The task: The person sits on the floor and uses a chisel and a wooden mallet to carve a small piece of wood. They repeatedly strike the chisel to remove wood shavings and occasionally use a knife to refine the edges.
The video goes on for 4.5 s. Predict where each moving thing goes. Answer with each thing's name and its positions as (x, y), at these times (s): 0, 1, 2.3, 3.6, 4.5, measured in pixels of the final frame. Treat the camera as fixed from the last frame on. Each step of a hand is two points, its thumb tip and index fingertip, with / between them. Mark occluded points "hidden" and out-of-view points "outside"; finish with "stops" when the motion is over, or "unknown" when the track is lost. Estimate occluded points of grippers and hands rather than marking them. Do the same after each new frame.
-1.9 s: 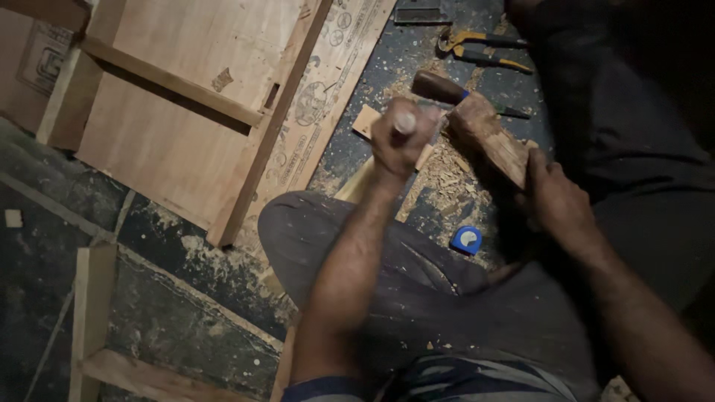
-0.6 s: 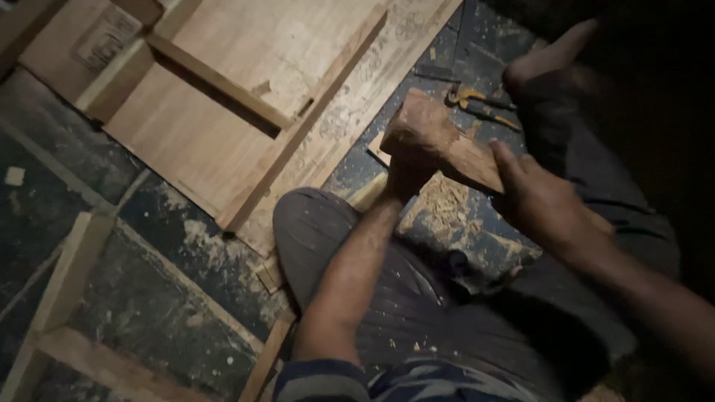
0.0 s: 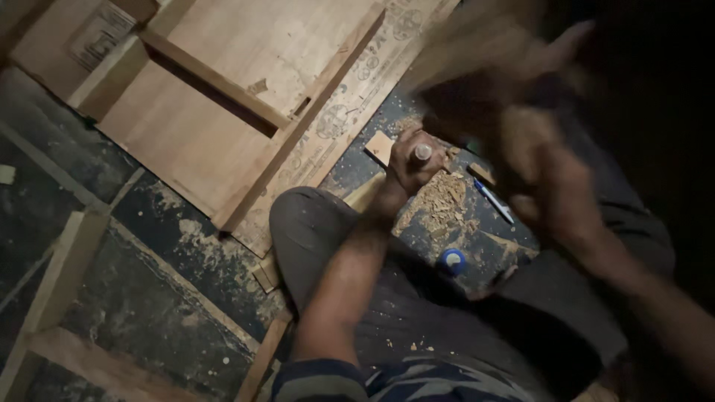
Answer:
wooden mallet: (508, 112) (490, 213) hidden (542, 97) (460, 176)
chisel with pale handle and blue band: (421, 155) (406, 141) (407, 139) (418, 147) (391, 133)
left hand: (440, 156)/(437, 145) (426, 122)/(421, 132) (430, 132)/(421, 140) (434, 151)/(424, 147) (412, 118)/(402, 125)
right hand: (513, 188)/(525, 153) (485, 255)/(486, 232) (566, 203)/(601, 155) (501, 194)/(509, 145) (477, 208)/(481, 170)

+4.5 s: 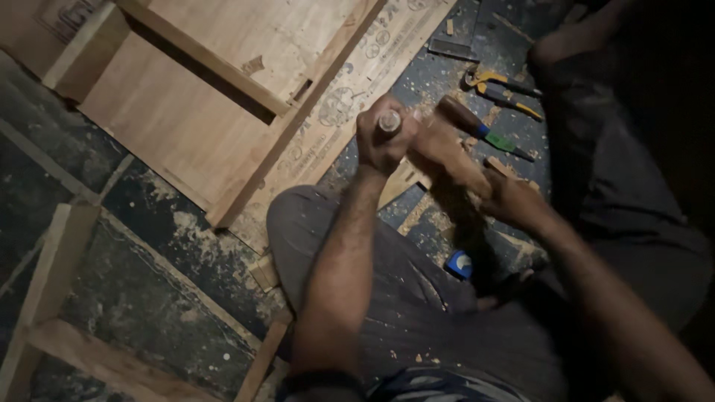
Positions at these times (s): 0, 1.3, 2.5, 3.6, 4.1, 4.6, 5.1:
wooden mallet: (464, 170) (644, 131) (647, 128) (632, 128) (498, 194) (521, 200) (521, 200)
chisel with pale handle and blue band: (390, 128) (411, 132) (405, 142) (402, 135) (392, 121) (402, 128) (347, 168)
left hand: (415, 113)/(403, 120) (435, 126)/(424, 135) (425, 137)/(415, 141) (426, 137)/(415, 135) (417, 115)/(410, 124) (424, 112)/(407, 116) (394, 173)/(391, 164)
right hand: (481, 204)/(486, 164) (591, 203)/(626, 161) (565, 150)/(579, 96) (505, 170)/(505, 116) (496, 239)/(500, 206) (429, 184)/(433, 180) (420, 189)/(435, 158)

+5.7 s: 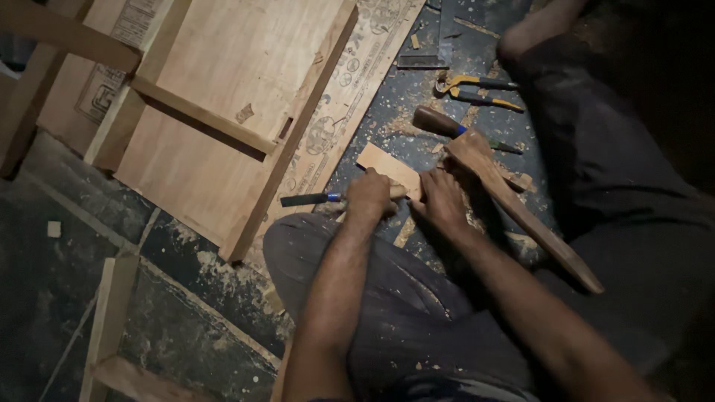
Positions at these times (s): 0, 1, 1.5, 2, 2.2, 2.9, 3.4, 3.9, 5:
wooden mallet: (509, 201) (506, 193) (552, 130) (483, 114) (450, 104) (478, 131) (516, 120) hidden (595, 181)
chisel with pale handle and blue band: (341, 197) (369, 147) (379, 156) (388, 157) (375, 161) (352, 153) (360, 152) (386, 164) (387, 164)
left hand: (394, 209)/(383, 185) (393, 134)/(384, 145) (398, 144)/(391, 154) (407, 149)/(399, 152) (394, 152)/(388, 157) (369, 138)/(366, 149) (380, 144)/(375, 153) (400, 153)/(395, 161) (403, 154)/(397, 164)
right hand: (414, 204)/(421, 173) (523, 237)/(532, 199) (541, 220)/(558, 189) (494, 177)/(485, 118) (494, 161)/(476, 107) (498, 212)/(507, 149) (515, 213)/(535, 130) (526, 196)/(531, 118) (548, 199)/(555, 146)

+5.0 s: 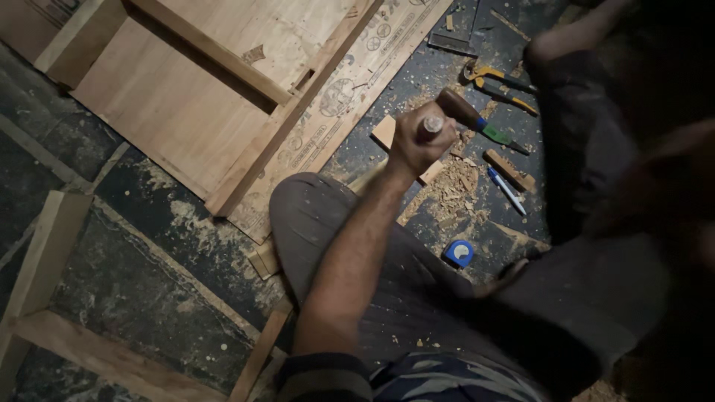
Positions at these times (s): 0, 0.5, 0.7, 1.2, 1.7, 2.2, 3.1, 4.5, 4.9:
wooden mallet: (659, 173) (496, 145) (552, 139) (656, 173) (523, 199) (666, 172) (653, 157) (484, 138) (478, 150)
chisel with pale handle and blue band: (429, 128) (418, 118) (413, 113) (444, 134) (417, 115) (423, 124) (418, 130) hidden hidden
left hand: (448, 122)/(440, 130) (451, 117)/(449, 118) (439, 107)/(432, 115) (462, 129)/(451, 136) (440, 107)/(431, 114) (444, 120)/(437, 125) (438, 118)/(433, 124) (459, 132)/(450, 135) (461, 130)/(454, 134)
right hand: (598, 186)/(620, 135) (518, 208)/(530, 137) (542, 221)/(579, 142) (548, 178)/(552, 122) (520, 249)/(530, 209) (603, 200)/(648, 141) (579, 173)/(619, 101) (513, 197)/(523, 129) (523, 193)/(531, 145)

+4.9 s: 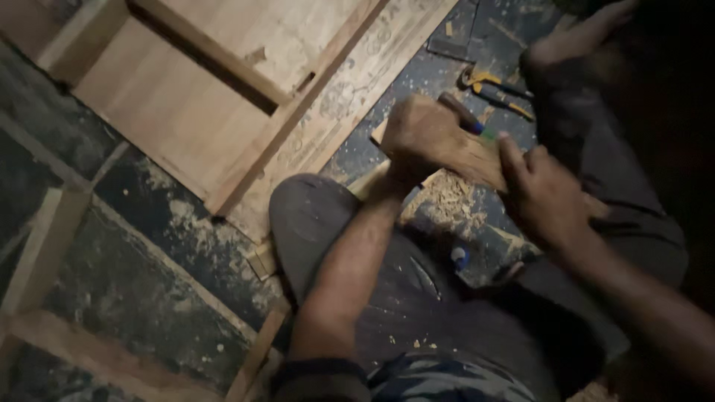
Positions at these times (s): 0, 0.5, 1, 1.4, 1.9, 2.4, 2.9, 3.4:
wooden mallet: (469, 156) (638, 159) (503, 141) (660, 192) (603, 130) (537, 127) (494, 161) (491, 177)
chisel with pale handle and blue band: hidden (416, 138) (420, 127) (437, 141) (424, 134) (433, 131) (408, 126) (441, 149)
left hand: (451, 136)/(445, 140) (435, 131)/(430, 137) (449, 123)/(439, 120) (452, 135)/(445, 141) (445, 131)/(436, 136) (450, 129)/(445, 131) (423, 102)/(418, 117) (417, 165)/(399, 146)
right hand: (513, 198)/(519, 151) (575, 203)/(609, 145) (516, 213)/(537, 142) (584, 197)/(619, 141) (542, 202)/(571, 138) (528, 196)/(560, 131) (489, 188)/(503, 153) (433, 178)/(439, 177)

